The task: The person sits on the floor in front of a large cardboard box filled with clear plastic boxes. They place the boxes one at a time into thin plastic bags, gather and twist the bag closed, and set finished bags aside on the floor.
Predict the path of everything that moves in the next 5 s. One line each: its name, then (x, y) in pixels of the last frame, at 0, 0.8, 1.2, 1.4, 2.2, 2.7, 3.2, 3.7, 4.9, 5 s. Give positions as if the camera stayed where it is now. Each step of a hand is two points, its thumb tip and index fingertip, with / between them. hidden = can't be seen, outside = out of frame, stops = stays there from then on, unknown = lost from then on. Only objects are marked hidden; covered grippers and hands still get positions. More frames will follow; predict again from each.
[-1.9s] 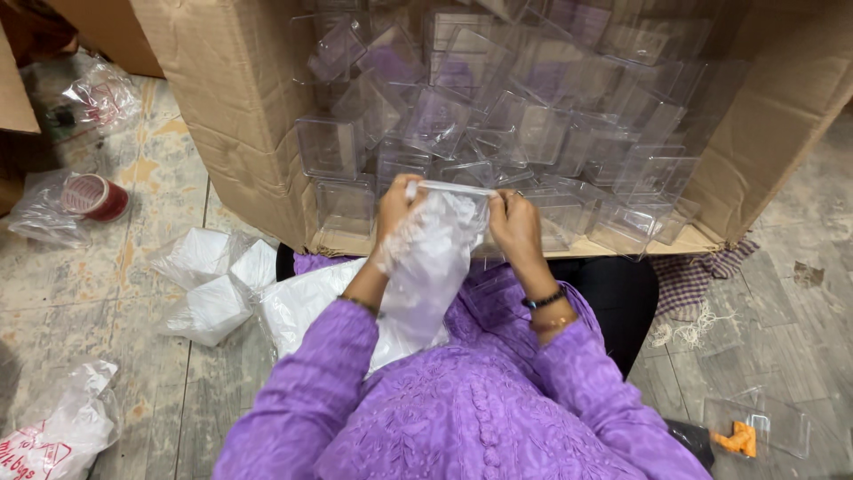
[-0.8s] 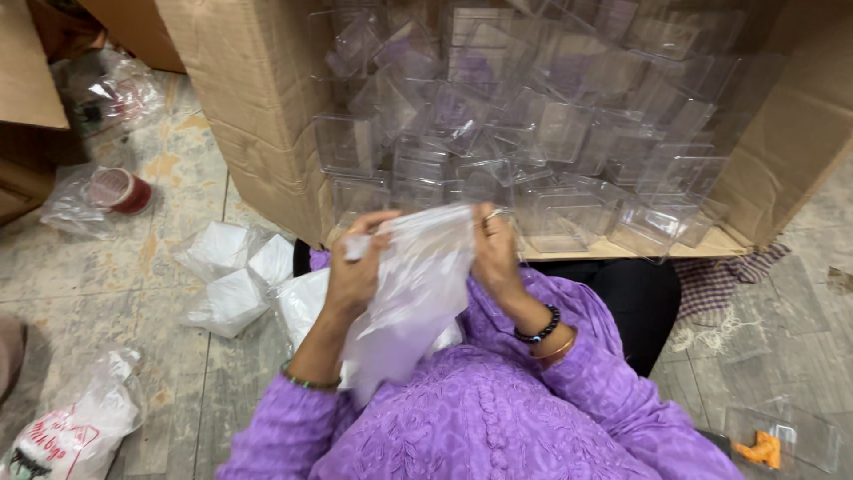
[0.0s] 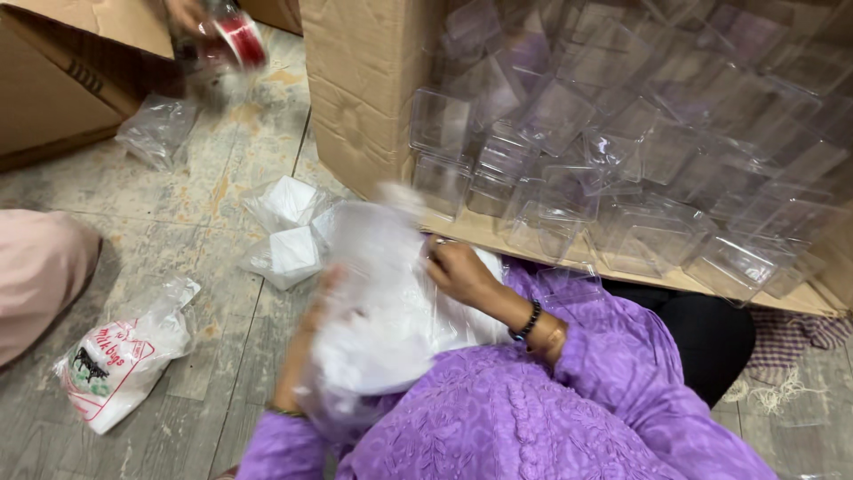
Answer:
bunch of thin plastic bags: (353, 360) (326, 300) (386, 262) (386, 264) (451, 293) (534, 329) (479, 281) (478, 301) (429, 295) (420, 312)
clear plastic box: (377, 247) (280, 236) stops
clear plastic box: (440, 187) (438, 185) (436, 193) (436, 204) (719, 159) (670, 170) stops
clear plastic box: hidden hidden hidden hidden hidden hidden hidden (534, 199) (463, 221) (452, 234)
left hand: (341, 291)/(369, 290) (337, 230)/(333, 236) (404, 189)/(403, 188) (395, 197)/(396, 200) unknown
right hand: (425, 262)/(435, 261) (440, 199)/(457, 164) (439, 202)/(445, 171) (445, 213)/(450, 185) (708, 169)/(731, 165) (674, 209)/(664, 193) (526, 233)/(532, 215) (555, 228)/(546, 240) (532, 215)/(524, 218) (527, 215)/(516, 210)

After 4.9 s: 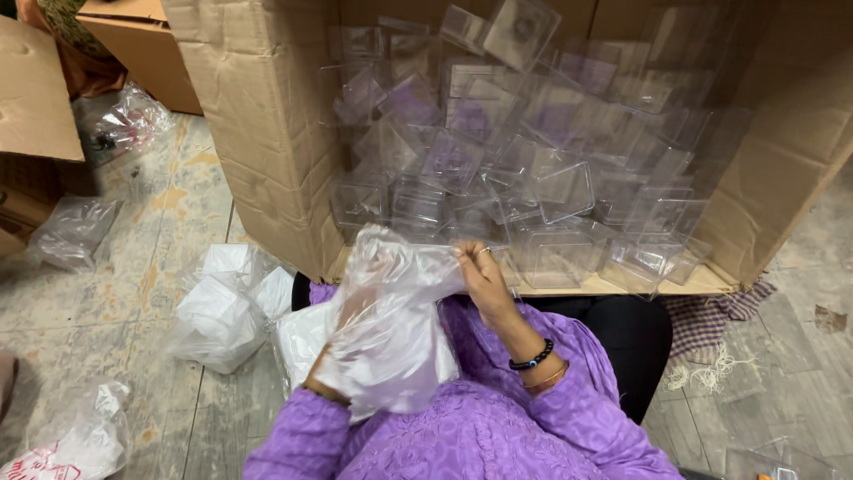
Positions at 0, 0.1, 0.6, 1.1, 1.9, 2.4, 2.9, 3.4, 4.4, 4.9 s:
bunch of thin plastic bags: (380, 347) (374, 366) (316, 438) (247, 339) (413, 325) (422, 336) (419, 352) (373, 357) (365, 321) (344, 392)
clear plastic box: (400, 267) (390, 281) (380, 299) (271, 282) stops
clear plastic box: hidden hidden hidden hidden (406, 240) (406, 240) (406, 240) (406, 240) (370, 254) (385, 329)
left hand: (401, 277)/(411, 274) (397, 286)/(409, 284) (335, 329)/(352, 327) (259, 287)/(260, 291) (413, 275)/(408, 280) (425, 283)/(412, 283) (424, 293)/(422, 296) (356, 293)/(367, 295) (330, 250)/(323, 244) (351, 323)/(364, 324)
right hand: (463, 249)/(457, 253) (457, 250)/(446, 248) (405, 302)/(412, 303) (428, 293)/(431, 285) (446, 275)/(442, 269) (460, 275)/(458, 274) (444, 298)/(445, 297) (453, 298)/(450, 290) (419, 240)/(421, 258) (420, 296)/(415, 302)

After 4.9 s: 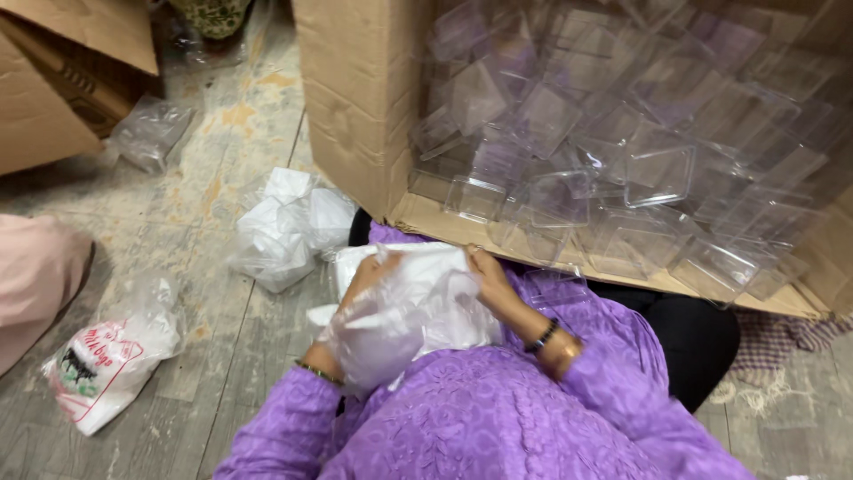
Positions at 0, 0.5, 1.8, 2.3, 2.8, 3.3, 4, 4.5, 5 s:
white pack of plastic bags: (420, 296) (420, 296) outside (788, 405) stops
bunch of thin plastic bags: (377, 333) (292, 349) (306, 237) (512, 295) (500, 263) (499, 275) (503, 308) (484, 332) (498, 304)
clear plastic box: (426, 283) (329, 233) hidden (282, 225) (282, 225) (282, 225) (282, 225) hidden hidden
left hand: (395, 269)/(407, 274) (302, 244)/(315, 265) (289, 196)/(288, 173) (532, 242)/(549, 223) (458, 194)/(481, 178) (476, 211)/(504, 222) (503, 255)/(502, 233) (500, 273)/(499, 278) (532, 279)/(548, 266)
right hand: (464, 257)/(458, 263) (426, 244)/(432, 244) outside (830, 347)/outside (489, 285)/(492, 258) (521, 262)/(525, 244) (531, 248)/(528, 244) (525, 278)/(522, 281) (614, 314)/(611, 300)

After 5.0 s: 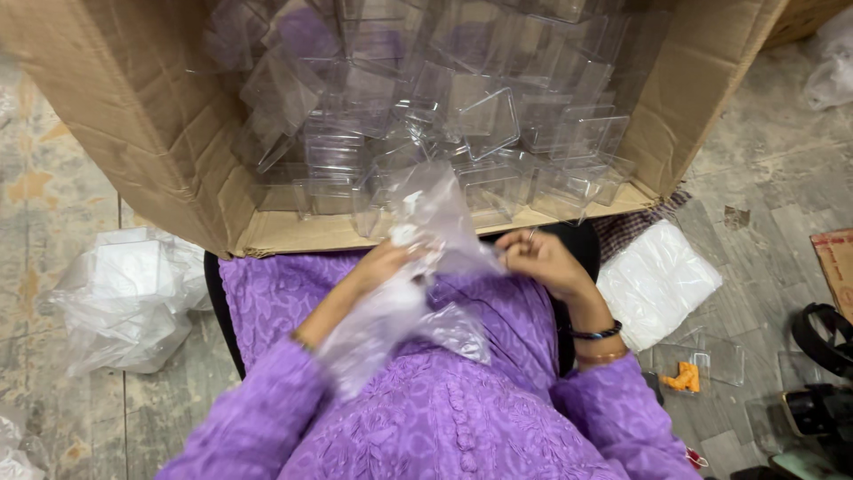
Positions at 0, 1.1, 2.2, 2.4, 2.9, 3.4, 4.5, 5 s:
bunch of thin plastic bags: (407, 287) (446, 255) (437, 262) (434, 273) (488, 304) (473, 319) (512, 356) (430, 362)
clear plastic box: hidden (486, 204) (472, 199) (464, 197) (559, 231) (561, 258) (493, 329) (359, 406)
left hand: (430, 252)/(442, 234) (451, 208)/(444, 192) (449, 241)/(457, 220) (448, 223)/(451, 200) (519, 250)/(521, 227) (517, 255)/(520, 255) (456, 268)/(480, 286) (450, 280)/(482, 304)
right hand: (509, 257)/(504, 246) (511, 187)/(508, 186) (502, 197)/(501, 197) (512, 202)/(506, 205) (600, 248)/(594, 248) (595, 275)/(580, 288) (505, 281)/(507, 252) (434, 384)/(398, 306)

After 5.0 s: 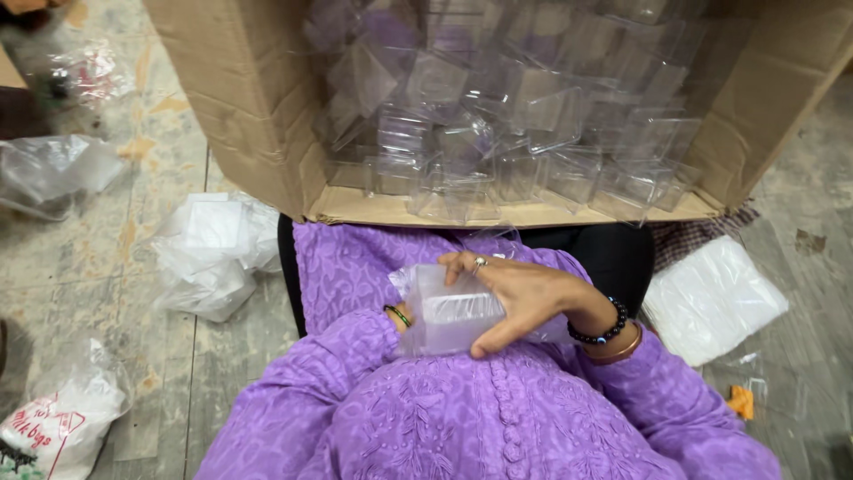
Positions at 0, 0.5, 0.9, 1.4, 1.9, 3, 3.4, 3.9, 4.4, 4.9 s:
bunch of thin plastic bags: (471, 344) (387, 338) (392, 320) (388, 318) (355, 327) (270, 299) (329, 315) (412, 292) (413, 299) (403, 282)
clear plastic box: (453, 309) (489, 264) (446, 240) (438, 237) (426, 262) (190, 246) (146, 209) stops
clear plastic box: (490, 245) (490, 245) (490, 245) (490, 245) (490, 245) (490, 245) (484, 249) (444, 221) (463, 210) (456, 208)
left hand: (498, 269)/(527, 298) (421, 262)/(438, 202) (446, 267)/(431, 195) (449, 274)/(437, 202) (422, 221)/(458, 237) (255, 253)/(236, 276) (407, 271)/(405, 238) (427, 222)/(429, 185) (388, 212)/(433, 190) (427, 235)/(428, 181)
right hand: (478, 361)/(448, 285) (480, 296)/(517, 231) (450, 280)/(471, 204) (444, 284)/(457, 215) (458, 290)/(449, 227) (522, 273)/(547, 247) (501, 275)/(509, 240) (449, 275)/(460, 211) (483, 213)/(491, 190) (448, 259)/(469, 199)

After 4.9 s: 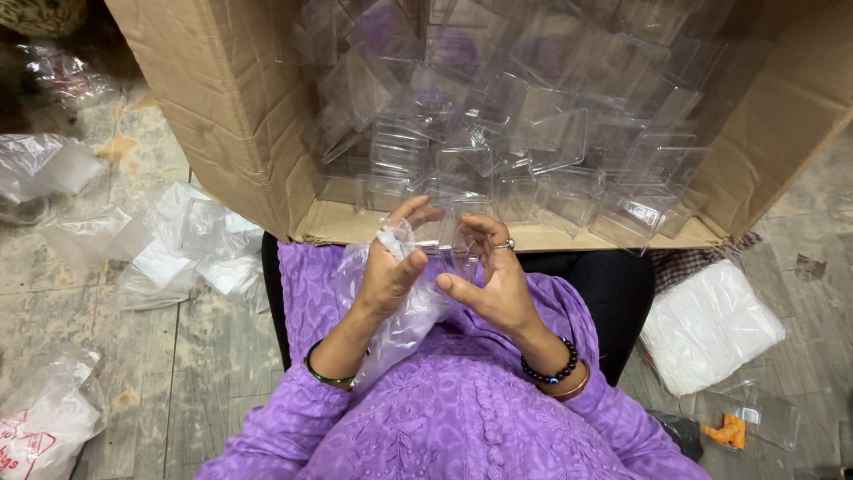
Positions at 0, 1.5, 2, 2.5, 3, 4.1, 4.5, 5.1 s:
bunch of thin plastic bags: (393, 307) (396, 321) (447, 278) (462, 249) (472, 267) (449, 301) (490, 253) (483, 267)
clear plastic box: (450, 237) (489, 249) (538, 206) (541, 205) (541, 205) (541, 205) hidden hidden
left hand: (420, 261)/(423, 197) (483, 280)/(454, 226) (456, 202)/(480, 202) (455, 208)/(469, 212) (474, 214)/(468, 221) (437, 258)/(464, 270) (496, 202)/(495, 204) (481, 239)/(486, 228)
right hand: (441, 282)/(465, 219) (488, 289)/(515, 241) (521, 231)/(543, 210) (474, 273)/(476, 253) (510, 219)/(506, 218) (568, 257)/(564, 262) (559, 202)/(558, 207) (550, 235)/(546, 236)

